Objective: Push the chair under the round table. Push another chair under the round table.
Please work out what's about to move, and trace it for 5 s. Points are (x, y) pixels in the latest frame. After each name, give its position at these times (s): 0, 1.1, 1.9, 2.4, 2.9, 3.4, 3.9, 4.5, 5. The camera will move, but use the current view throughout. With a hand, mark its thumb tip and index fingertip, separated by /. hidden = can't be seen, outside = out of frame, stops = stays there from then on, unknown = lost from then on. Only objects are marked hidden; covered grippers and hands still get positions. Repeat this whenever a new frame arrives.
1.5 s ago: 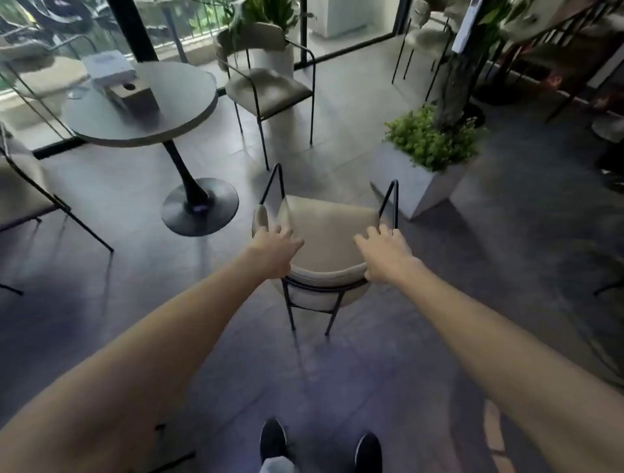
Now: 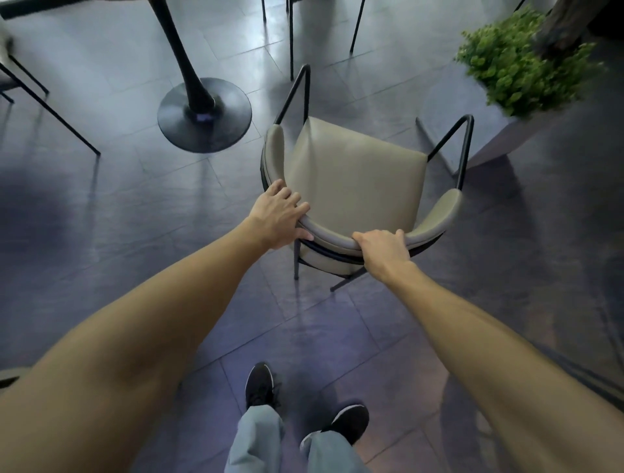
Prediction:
beige armchair with black metal frame: (356, 195) (246, 163) (233, 132) (229, 128) (240, 136) stops
left hand: (315, 235)/(299, 210) (236, 203)/(210, 187) (226, 145)/(197, 131) (224, 128)/(200, 121) outside outside outside outside outside
right hand: (376, 246)/(362, 244) (288, 172)/(282, 180) (273, 118)/(267, 127) (277, 109)/(266, 106) outside outside outside outside outside

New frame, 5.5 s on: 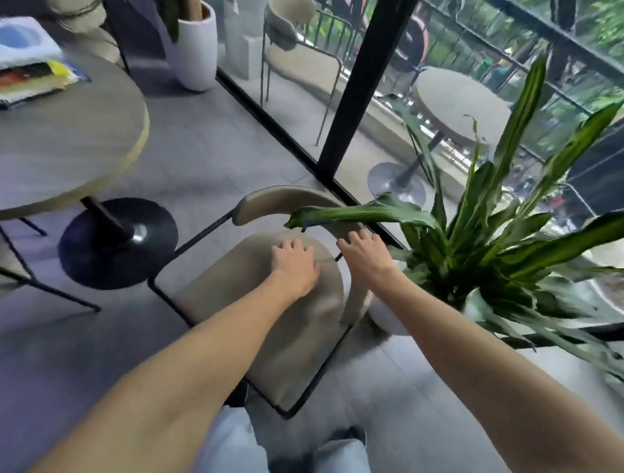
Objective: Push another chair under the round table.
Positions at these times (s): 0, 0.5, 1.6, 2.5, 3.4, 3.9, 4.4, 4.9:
beige armchair with black metal frame: (273, 302) (273, 302) (273, 284) (195, 324) (162, 345) (163, 344) (195, 307) (205, 287)
left hand: (318, 261)/(301, 254) (355, 290)/(333, 285) (357, 322)/(356, 302) (216, 452)/(218, 412) (274, 385)/(258, 378) (263, 388)/(257, 366) (265, 390)/(267, 360) (245, 381)/(253, 349)
right hand: (354, 258)/(345, 245) (382, 276)/(365, 266) (367, 288)/(362, 287) (250, 404)/(247, 396) (286, 340)/(267, 340) (280, 327)/(265, 326) (294, 330)/(285, 324) (287, 329)/(282, 321)

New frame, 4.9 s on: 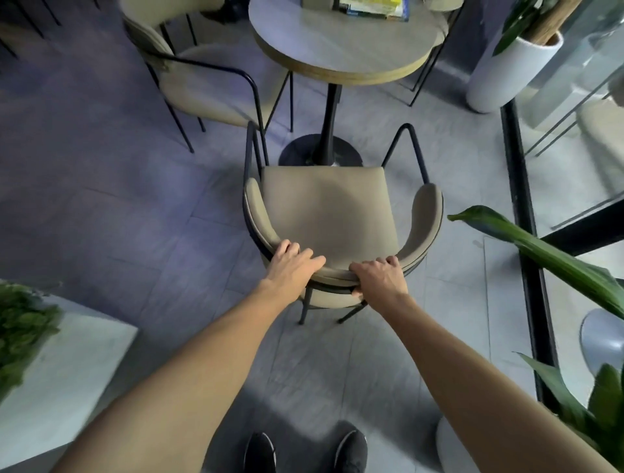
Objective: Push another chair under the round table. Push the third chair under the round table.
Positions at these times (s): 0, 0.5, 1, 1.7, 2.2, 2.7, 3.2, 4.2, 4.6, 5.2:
beige armchair with black metal frame: (333, 222) (332, 196) (332, 185) (347, 201) stops
beige armchair with black metal frame: (441, 18) (441, 18) (441, 18) (441, 18) (441, 18) (441, 18) (441, 18) outside outside outside
left hand: (286, 272)/(315, 263) (285, 217)/(307, 211) (297, 203)/(313, 193) (360, 140)/(349, 129) (476, 32)/(461, 31) outside outside outside outside outside
right hand: (354, 286)/(357, 275) (342, 239)/(345, 229) (350, 219)/(352, 211) (406, 170)/(408, 146) (524, 64)/(519, 42) outside outside outside outside outside

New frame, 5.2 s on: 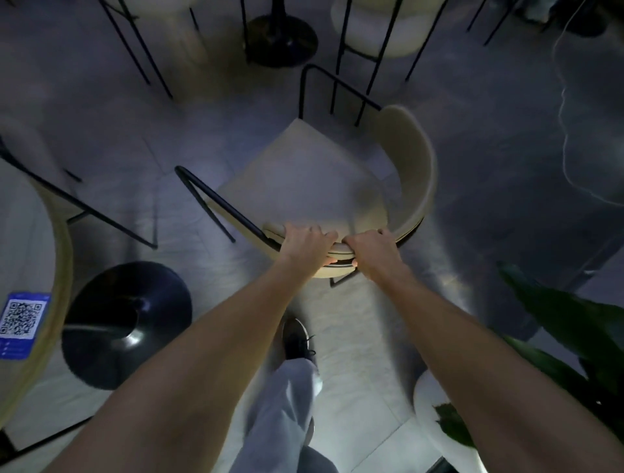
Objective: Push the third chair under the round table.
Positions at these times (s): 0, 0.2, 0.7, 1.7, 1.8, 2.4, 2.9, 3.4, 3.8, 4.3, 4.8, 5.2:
beige armchair with black metal frame: (317, 187) (304, 158) (278, 112) (268, 76) (269, 73) (280, 79) (276, 102) (278, 148) (278, 173) (267, 219) (237, 266) (212, 286)
left hand: (331, 253)/(324, 234) (327, 218)/(318, 203) (311, 159)/(298, 147) (329, 93)/(304, 95) (338, 83)/(308, 89) (356, 79)/(330, 88) (346, 94)/(336, 95) (356, 107)/(343, 110) (352, 132)/(341, 132) (345, 198)/(334, 200) (323, 285)/(312, 278) (290, 320)/(284, 312)
right hand: (357, 250)/(349, 245) (351, 214)/(343, 211) (332, 162)/(323, 152) (334, 104)/(313, 92) (343, 85)/(317, 73) (350, 63)/(336, 65) (344, 66)/(332, 75) (334, 72)/(331, 82) (322, 96)/(326, 109) (321, 152)/(323, 162) (312, 220)/(306, 229) (294, 242)/(274, 234)

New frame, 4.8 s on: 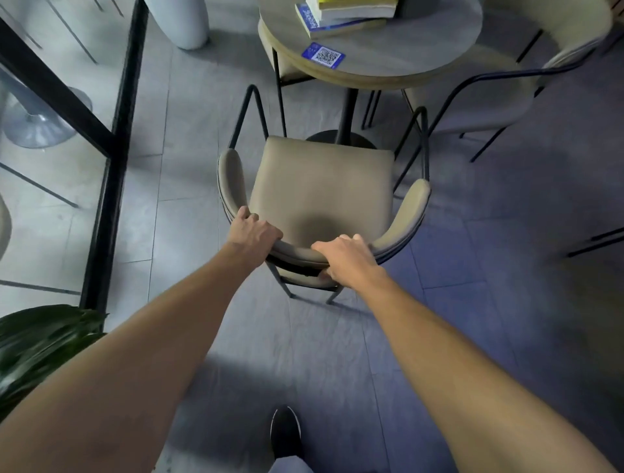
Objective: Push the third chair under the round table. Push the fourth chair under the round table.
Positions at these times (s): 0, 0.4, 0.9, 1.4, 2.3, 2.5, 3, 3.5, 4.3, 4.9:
beige armchair with black metal frame: (322, 203) (316, 182) (316, 168) (316, 168) (330, 175) stops
left hand: (259, 243)/(272, 240) (247, 204)/(258, 206) (247, 183)/(259, 187) (289, 214)/(289, 200) outside outside outside outside outside outside/(591, 7)
right hand: (326, 264)/(319, 253) (310, 235)/(328, 224) (303, 220)/(319, 210) (308, 218)/(320, 210) outside outside outside outside outside outside

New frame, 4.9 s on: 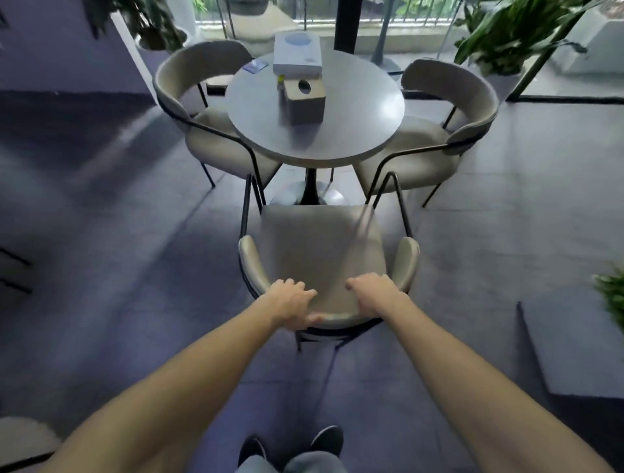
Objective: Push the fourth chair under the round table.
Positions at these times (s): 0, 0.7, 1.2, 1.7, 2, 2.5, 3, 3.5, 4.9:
beige armchair with black metal frame: (327, 261) (328, 266) (327, 266) (333, 281) stops
left hand: (322, 317)/(310, 294) (309, 328)/(308, 312) (311, 332)/(307, 315) (360, 265)/(348, 247) (437, 198)/(414, 186) (506, 116)/(481, 111) (506, 55)/(487, 54) (496, 42)/(478, 44) (495, 100)/(483, 107)
right hand: (361, 299)/(351, 288) (367, 317)/(360, 315) (371, 325)/(362, 321) (398, 283)/(382, 267) (473, 226)/(452, 213) (544, 136)/(519, 126) (541, 57)/(519, 57) (525, 36)/(506, 39) (478, 81)/(474, 91)

